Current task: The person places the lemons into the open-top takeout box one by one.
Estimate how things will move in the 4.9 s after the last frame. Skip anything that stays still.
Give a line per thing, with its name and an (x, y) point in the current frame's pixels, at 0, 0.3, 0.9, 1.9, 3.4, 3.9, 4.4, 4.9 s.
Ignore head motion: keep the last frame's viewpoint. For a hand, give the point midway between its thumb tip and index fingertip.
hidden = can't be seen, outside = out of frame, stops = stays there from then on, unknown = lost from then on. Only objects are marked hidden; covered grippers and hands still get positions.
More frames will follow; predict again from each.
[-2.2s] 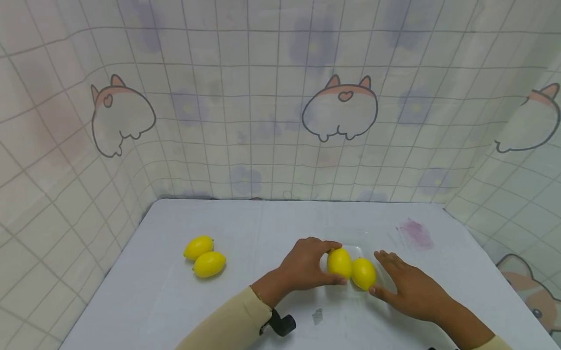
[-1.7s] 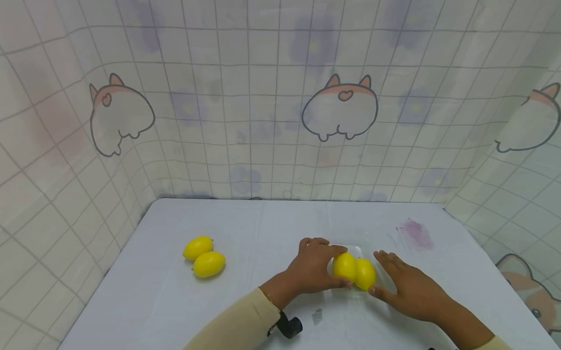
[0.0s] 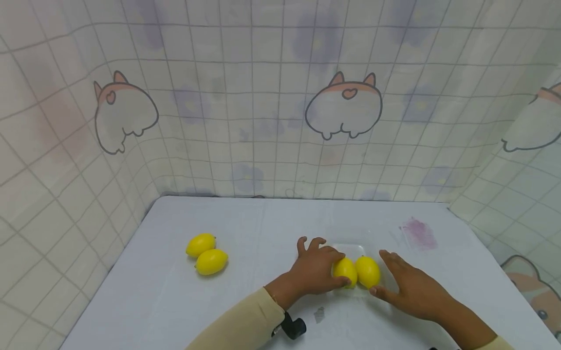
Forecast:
left hand: (345, 264) (345, 264) (334, 260) (307, 254) (257, 249) (245, 245) (230, 242) (220, 237)

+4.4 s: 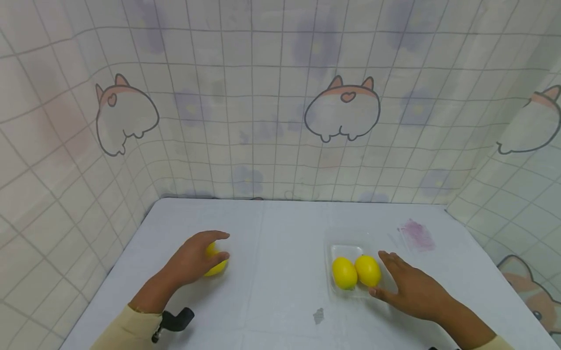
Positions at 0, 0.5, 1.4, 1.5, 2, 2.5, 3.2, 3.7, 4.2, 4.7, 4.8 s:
yellow lemon: (210, 249) (210, 249) (205, 244) (205, 244) (202, 245) (203, 245) (205, 242) (212, 242) (223, 237) (229, 240) (231, 240)
left hand: (230, 244) (220, 239) (208, 239) (207, 239) (202, 241) (204, 241) (209, 238) (210, 236) (219, 231) (234, 233) (236, 234)

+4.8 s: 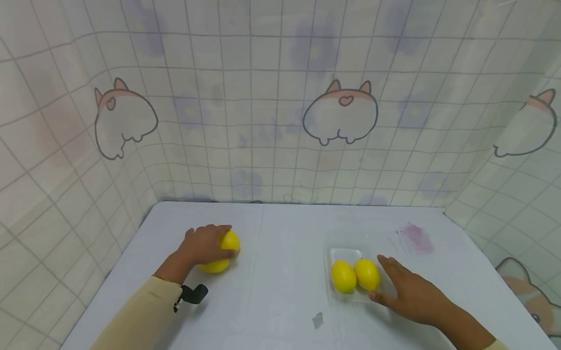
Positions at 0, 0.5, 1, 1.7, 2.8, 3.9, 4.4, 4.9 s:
yellow lemon: (230, 243) (236, 246) (251, 246) (272, 243) (311, 242) (330, 244) (338, 244) (343, 246)
left hand: (234, 238) (240, 241) (254, 242) (274, 240) (311, 240) (331, 241) (337, 241) (343, 242)

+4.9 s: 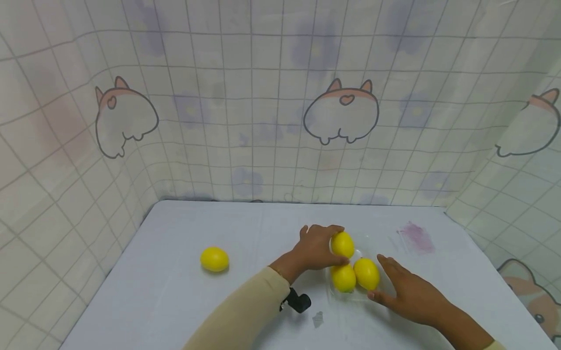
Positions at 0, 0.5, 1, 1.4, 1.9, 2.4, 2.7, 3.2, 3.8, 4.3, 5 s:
left hand: (343, 242) (344, 245) (339, 246) (330, 245) (313, 247) (295, 248) (286, 248) (270, 246) (250, 247) (238, 249) (223, 251)

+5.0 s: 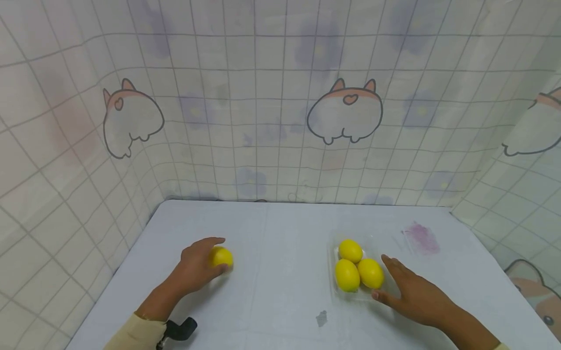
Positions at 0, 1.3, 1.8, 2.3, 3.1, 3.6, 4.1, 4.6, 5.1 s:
yellow lemon: (221, 259) (225, 255) (243, 256) (264, 252) (289, 245) (298, 244) (313, 242) (327, 244) (339, 243)
left hand: (227, 250) (227, 252) (244, 252) (265, 249) (288, 243) (298, 242) (314, 241) (328, 241) (339, 241)

